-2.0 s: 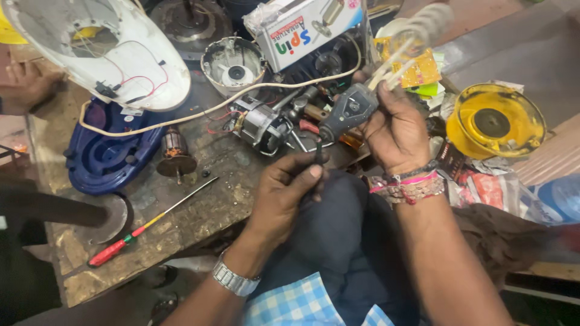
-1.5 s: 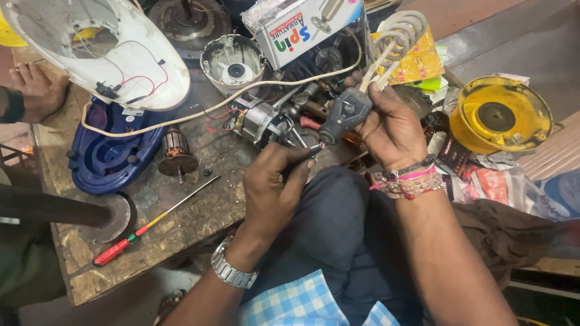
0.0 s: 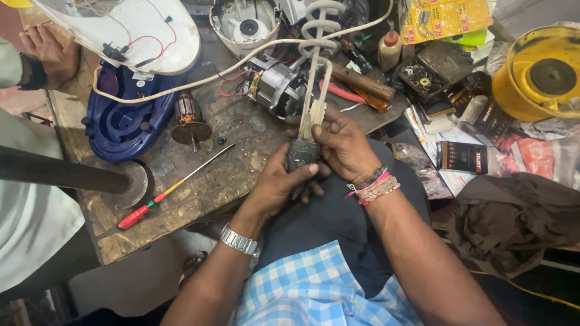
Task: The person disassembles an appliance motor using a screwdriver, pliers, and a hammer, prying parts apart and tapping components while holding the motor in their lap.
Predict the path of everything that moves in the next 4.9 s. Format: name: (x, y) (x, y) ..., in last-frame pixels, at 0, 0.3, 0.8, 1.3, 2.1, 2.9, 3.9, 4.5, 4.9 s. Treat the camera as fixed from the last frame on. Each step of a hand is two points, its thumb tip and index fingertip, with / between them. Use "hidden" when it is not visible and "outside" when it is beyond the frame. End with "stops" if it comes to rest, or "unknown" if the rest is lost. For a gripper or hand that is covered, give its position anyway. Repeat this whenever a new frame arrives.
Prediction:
coiled immersion heater with dark handle: (314, 100) (313, 101) (276, 91) (263, 78) (263, 77) (237, 78) (238, 82) (236, 73) (230, 76)
orange-handled screwdriver: (364, 94) (364, 94) (364, 94) (364, 94) (367, 84) (366, 137) (328, 106) (343, 91) (325, 100)
left hand: (315, 168)/(312, 150) (318, 170)/(319, 152) (305, 150)/(295, 130) (295, 134)/(280, 119) (294, 132)/(281, 120) (282, 127)/(268, 118) (281, 124)/(268, 119) (279, 123)/(264, 116) (274, 123)/(261, 118)
right hand: (314, 129)/(304, 104) (313, 132)/(301, 108) (317, 125)/(309, 108) (329, 116)/(330, 100) (372, 100)/(372, 84) (383, 170)/(391, 148) (335, 128)/(330, 97) (346, 127)/(330, 108) (348, 139)/(335, 127)

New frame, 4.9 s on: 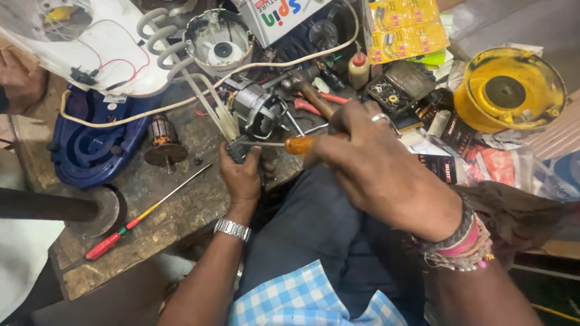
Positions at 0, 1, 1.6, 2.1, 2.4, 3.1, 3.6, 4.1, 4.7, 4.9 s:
orange-handled screwdriver: (296, 145) (292, 136) (282, 135) (293, 133) (288, 137) (382, 101) (302, 86) (289, 97) stops
right hand: (327, 164)/(313, 154) (309, 133)/(317, 112) (310, 149)/(295, 123) (311, 141)/(313, 106) (328, 154)/(305, 136) (418, 121)/(423, 101) (329, 88)/(327, 79) (322, 87)/(324, 79) (325, 61)/(330, 65) (329, 69)/(329, 71)

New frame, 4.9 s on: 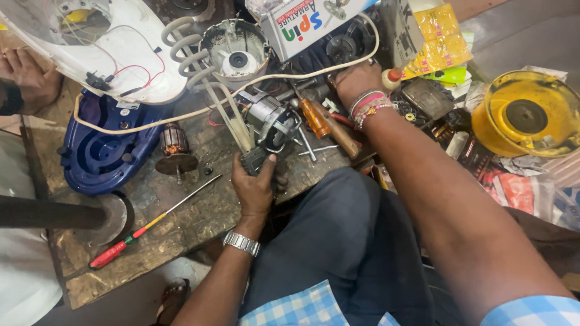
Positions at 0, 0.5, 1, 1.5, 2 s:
left hand: (274, 156)/(261, 153) (271, 157)/(259, 154) (268, 153)/(258, 150) (260, 151)/(260, 149) (261, 151)/(257, 148)
right hand: (345, 83)/(345, 85) (341, 78)/(338, 67) (337, 91)/(333, 79) (303, 179)/(302, 167) (293, 178)/(295, 170)

